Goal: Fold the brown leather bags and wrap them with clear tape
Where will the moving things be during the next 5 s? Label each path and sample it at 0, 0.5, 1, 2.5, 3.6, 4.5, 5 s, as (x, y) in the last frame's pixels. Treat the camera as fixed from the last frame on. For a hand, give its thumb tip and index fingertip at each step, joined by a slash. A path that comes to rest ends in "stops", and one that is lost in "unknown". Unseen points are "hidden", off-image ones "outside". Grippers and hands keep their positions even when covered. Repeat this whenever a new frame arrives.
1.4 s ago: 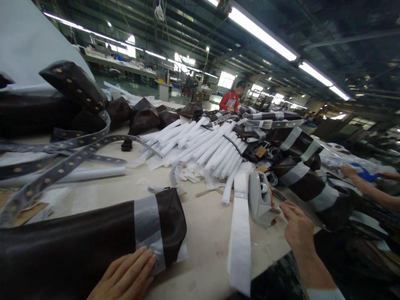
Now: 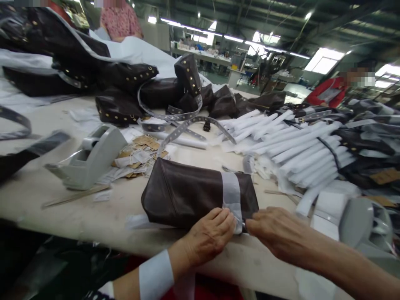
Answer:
brown leather bag: (199, 196) (196, 196) (196, 196) (195, 196) (199, 196) (203, 196) (210, 201)
piece of clear tape: (242, 223) (238, 209) (244, 229) (229, 208) (231, 211) stops
left hand: (229, 233)/(237, 224) (228, 233)/(236, 223) (228, 232)/(236, 223) (229, 231)/(235, 223) (229, 233)/(235, 228) (229, 235)/(230, 231) (164, 226)/(180, 211)
right hand: (260, 229)/(256, 241) (247, 201)/(252, 211) (285, 247)/(268, 257) (235, 196)/(236, 202) (240, 214)/(229, 209) (255, 246)/(237, 238) (237, 235)/(229, 220)

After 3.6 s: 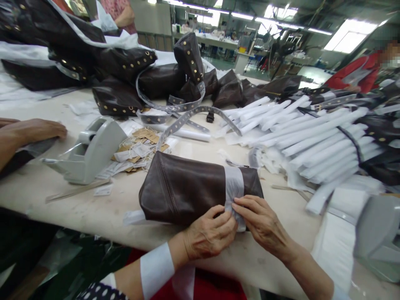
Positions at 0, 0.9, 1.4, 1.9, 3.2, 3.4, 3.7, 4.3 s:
brown leather bag: (200, 192) (205, 192) (211, 199) (205, 193) (200, 185) (206, 189) (212, 193) (210, 195)
white paper strip: (234, 190) (233, 194) (235, 192) (233, 190) (242, 198) stops
white paper strip: (186, 282) (186, 282) (186, 282) hidden (166, 148) (169, 162) (167, 175) (170, 178)
left hand: (231, 232)/(239, 226) (231, 233)/(233, 228) (161, 224)/(178, 209) (152, 217)/(168, 206) (164, 213)/(174, 204) (157, 212)/(171, 204) (154, 212)/(165, 197) (159, 208)/(173, 194)
right hand: (244, 213)/(232, 207) (260, 246)/(240, 238) (240, 233)/(232, 219) (233, 213)/(227, 204) (173, 150)/(179, 152) (176, 172)/(174, 159) (174, 184)/(165, 188) (170, 207)/(163, 210)

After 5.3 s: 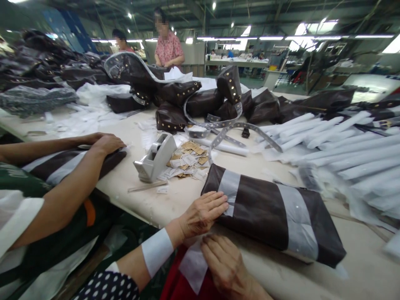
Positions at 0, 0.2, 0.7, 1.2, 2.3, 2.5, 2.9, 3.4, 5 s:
brown leather bag: (270, 213) (270, 211) (271, 213) (271, 208) (269, 207) (269, 206) (267, 205) (267, 204) hidden
left hand: (218, 212)/(229, 207) (217, 212)/(230, 208) (221, 222)/(233, 217) (219, 224)/(232, 217) (222, 223)/(230, 210) (219, 223)/(230, 210) (217, 215)/(229, 211) (218, 212)/(228, 200) unknown
right hand: (218, 259)/(201, 250) (222, 274)/(209, 261) (243, 271)/(228, 257) (242, 210)/(231, 211) (242, 212)/(235, 213) (240, 212)/(233, 214) (235, 192)/(233, 199) (235, 194)/(232, 199) outside

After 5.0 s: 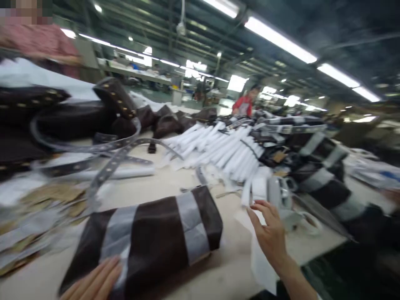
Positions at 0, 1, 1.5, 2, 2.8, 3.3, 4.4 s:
brown leather bag: hidden hidden (143, 258) (112, 269) (99, 272) (103, 266) (119, 274)
white paper strip: hidden hidden (137, 231) (148, 231) (158, 237) (154, 238) (132, 257)
piece of clear tape: hidden (302, 235) (247, 258) outside (116, 251) (125, 244) (111, 251)
right hand: (255, 210)/(255, 208) (310, 234)/(308, 233) unknown

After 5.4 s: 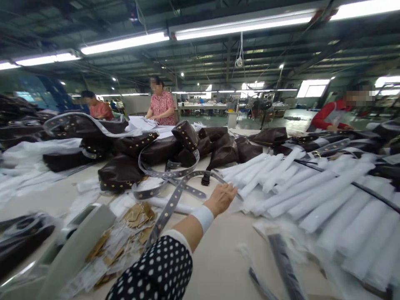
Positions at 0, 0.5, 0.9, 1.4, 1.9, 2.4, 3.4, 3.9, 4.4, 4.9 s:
studded bag strap: (197, 173) (202, 170) (205, 189) (290, 238) outside (252, 284) outside (284, 260) (276, 252) (267, 254)
left hand: (228, 195)/(235, 192) (248, 216)/(246, 215) outside unknown

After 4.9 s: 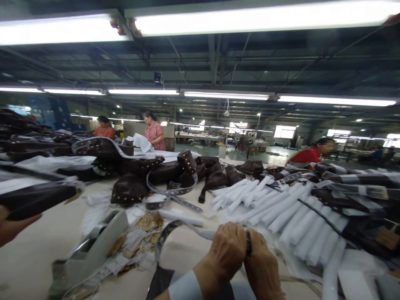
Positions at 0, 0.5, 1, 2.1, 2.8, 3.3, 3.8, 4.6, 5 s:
studded bag strap: (247, 242) (241, 240) (239, 248) (236, 252) (231, 251) (231, 257) (231, 261) (231, 268) (233, 269)
left hand: (235, 238)/(241, 238) (230, 240)/(234, 235) (224, 244)/(230, 244) (224, 245)/(226, 242) (219, 244)/(223, 246) (218, 251)/(221, 250) unknown
right hand: (248, 244)/(243, 233) (243, 244)/(238, 234) (243, 250)/(237, 241) (237, 252)/(232, 240) (231, 250)/(230, 246) (230, 252)/(230, 250) (254, 255)/(259, 263) (239, 247)/(244, 254) (230, 251)/(230, 258)

